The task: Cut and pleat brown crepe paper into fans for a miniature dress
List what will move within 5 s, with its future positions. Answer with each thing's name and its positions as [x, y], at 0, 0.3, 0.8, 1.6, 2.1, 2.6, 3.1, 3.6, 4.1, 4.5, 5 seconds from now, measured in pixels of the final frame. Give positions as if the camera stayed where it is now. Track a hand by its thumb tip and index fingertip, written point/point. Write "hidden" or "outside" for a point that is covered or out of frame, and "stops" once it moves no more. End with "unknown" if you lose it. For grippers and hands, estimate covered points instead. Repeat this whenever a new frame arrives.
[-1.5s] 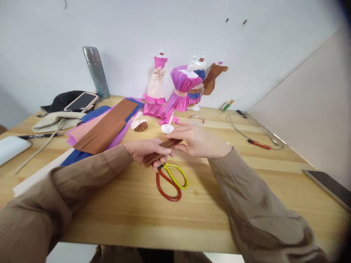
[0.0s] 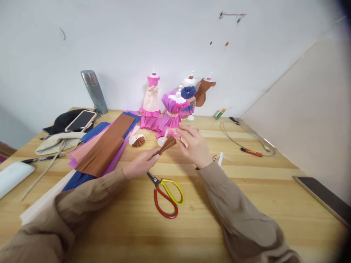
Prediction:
pleated brown crepe paper: [163, 148] [165, 146] [164, 151] [168, 153] [173, 129] [171, 127] [171, 125] [170, 125] [168, 134] [169, 142] [174, 155]
left hand: [160, 156]/[163, 158] [162, 155]/[161, 159] [166, 148]/[164, 158] [172, 154]/[168, 162] [171, 132]/[167, 138] [168, 129]/[163, 135] [167, 129]/[163, 134] [165, 127]/[155, 133] [169, 136]/[167, 139] [175, 140]/[168, 147] [183, 148]/[183, 156]
right hand: [177, 141]/[173, 135] [165, 149]/[167, 151] [165, 143]/[166, 145] [166, 149]/[166, 149] [171, 127]/[173, 130] [170, 125]/[173, 126] [171, 125]/[174, 127] [172, 126]/[176, 130] [168, 133]/[171, 137] [168, 134]/[172, 137] [173, 142]/[174, 143]

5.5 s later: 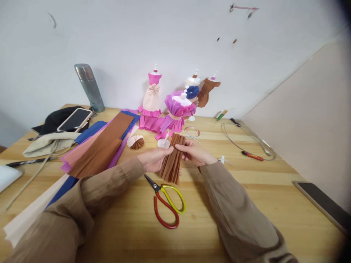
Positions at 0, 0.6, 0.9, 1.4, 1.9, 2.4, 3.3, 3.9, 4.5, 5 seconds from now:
pleated brown crepe paper: [173, 159] [171, 161] [173, 157] [169, 158] [172, 159] [173, 159] [172, 156] [167, 150] [167, 149] [176, 161]
left hand: [177, 146]/[182, 159] [175, 148]/[178, 160] [182, 155]/[179, 160] [174, 146]/[177, 153] [175, 147]/[176, 151] [174, 148]/[175, 152] [177, 151]/[176, 149] [171, 145]/[170, 142] [170, 144]/[168, 140] [177, 150]/[178, 150]
right hand: [173, 146]/[175, 147] [175, 143]/[173, 144] [175, 142]/[171, 139] [172, 147]/[173, 148] [174, 146]/[176, 147] [174, 146]/[177, 148] [173, 145]/[176, 146] [171, 140]/[174, 142] [171, 139]/[174, 139] [173, 150]/[176, 151]

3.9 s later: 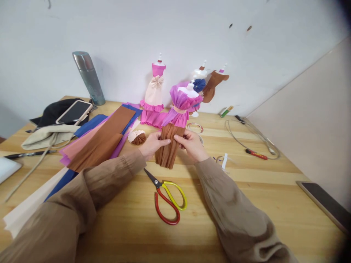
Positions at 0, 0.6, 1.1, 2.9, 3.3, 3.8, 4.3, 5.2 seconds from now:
pleated brown crepe paper: [169, 146] [169, 145] [178, 158] [164, 121] [165, 122] [173, 147] [180, 153] [176, 153]
mini mannequin in purple pleated dress: [179, 110] [179, 110] [179, 110] [180, 114] [164, 145] [157, 135] stops
left hand: [174, 141]/[172, 137] [173, 140]/[171, 135] [179, 146]/[181, 146] [168, 103]/[174, 124] [169, 96]/[176, 122] [175, 131]/[181, 140] [180, 143]/[184, 141] [181, 145]/[181, 139]
right hand: [174, 135]/[176, 137] [174, 134]/[177, 135] [176, 146]/[179, 147] [168, 141]/[170, 143] [180, 173]/[184, 177] [178, 142]/[175, 141] [183, 138]/[179, 141] [175, 147]/[172, 140]

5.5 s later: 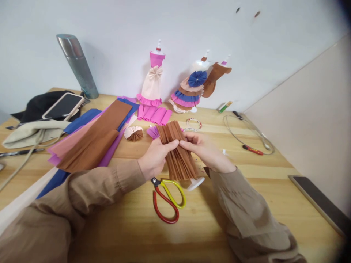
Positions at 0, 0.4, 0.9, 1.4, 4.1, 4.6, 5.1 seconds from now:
pleated brown crepe paper: [177, 151] [180, 151] [195, 173] [192, 169] [194, 145] [184, 157] [178, 149]
left hand: [183, 141]/[182, 137] [184, 141]/[181, 136] [186, 163]/[191, 159] [182, 158]/[188, 155] [184, 140]/[183, 139] [185, 139]/[180, 141] [178, 132]/[171, 137]
right hand: [178, 143]/[172, 139] [183, 140]/[175, 133] [186, 157]/[183, 156] [183, 151]/[183, 153] [187, 136]/[183, 133] [174, 152]/[169, 147] [172, 157]/[166, 145]

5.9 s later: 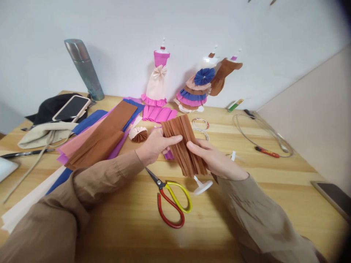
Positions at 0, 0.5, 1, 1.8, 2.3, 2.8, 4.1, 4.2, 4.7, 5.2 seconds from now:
pleated brown crepe paper: [184, 145] [184, 142] [185, 141] [183, 146] [184, 148] [183, 154] [178, 158] [177, 158] [175, 155] [176, 155]
left hand: [185, 137]/[180, 138] [183, 140]/[178, 139] [188, 142]/[181, 143] [183, 141]/[180, 143] [189, 142]/[183, 144] [189, 144]/[183, 145] [190, 143]/[195, 150] [189, 142]/[196, 149] [188, 141]/[189, 145] [186, 137]/[187, 142]
right hand: [184, 143]/[175, 143] [184, 141]/[178, 138] [183, 140]/[182, 141] [179, 143]/[174, 147] [180, 142]/[173, 148] [176, 153]/[168, 153] [180, 163]/[164, 161] [178, 160]/[165, 158] [184, 158]/[199, 165] [184, 155]/[194, 164]

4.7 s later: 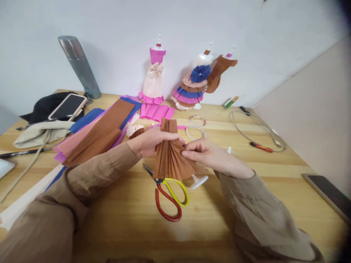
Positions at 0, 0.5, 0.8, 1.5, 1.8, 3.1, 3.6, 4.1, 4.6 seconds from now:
pleated brown crepe paper: [172, 151] [172, 151] [173, 152] [174, 153] [175, 155] [195, 190] [194, 183] [189, 179] [186, 176]
left hand: [184, 137]/[185, 141] [182, 134]/[183, 138] [185, 135]/[183, 137] [186, 145]/[185, 139] [187, 147]/[186, 142] [191, 165]/[197, 164] [186, 162]/[193, 163] [181, 159]/[187, 158] [178, 157]/[176, 153]
right hand: [180, 153]/[195, 160] [180, 151]/[191, 159] [177, 147]/[185, 156] [180, 144]/[191, 151] [179, 142]/[189, 152] [191, 165]/[202, 167] [189, 161]/[203, 162] [183, 159]/[196, 161] [183, 157]/[196, 160]

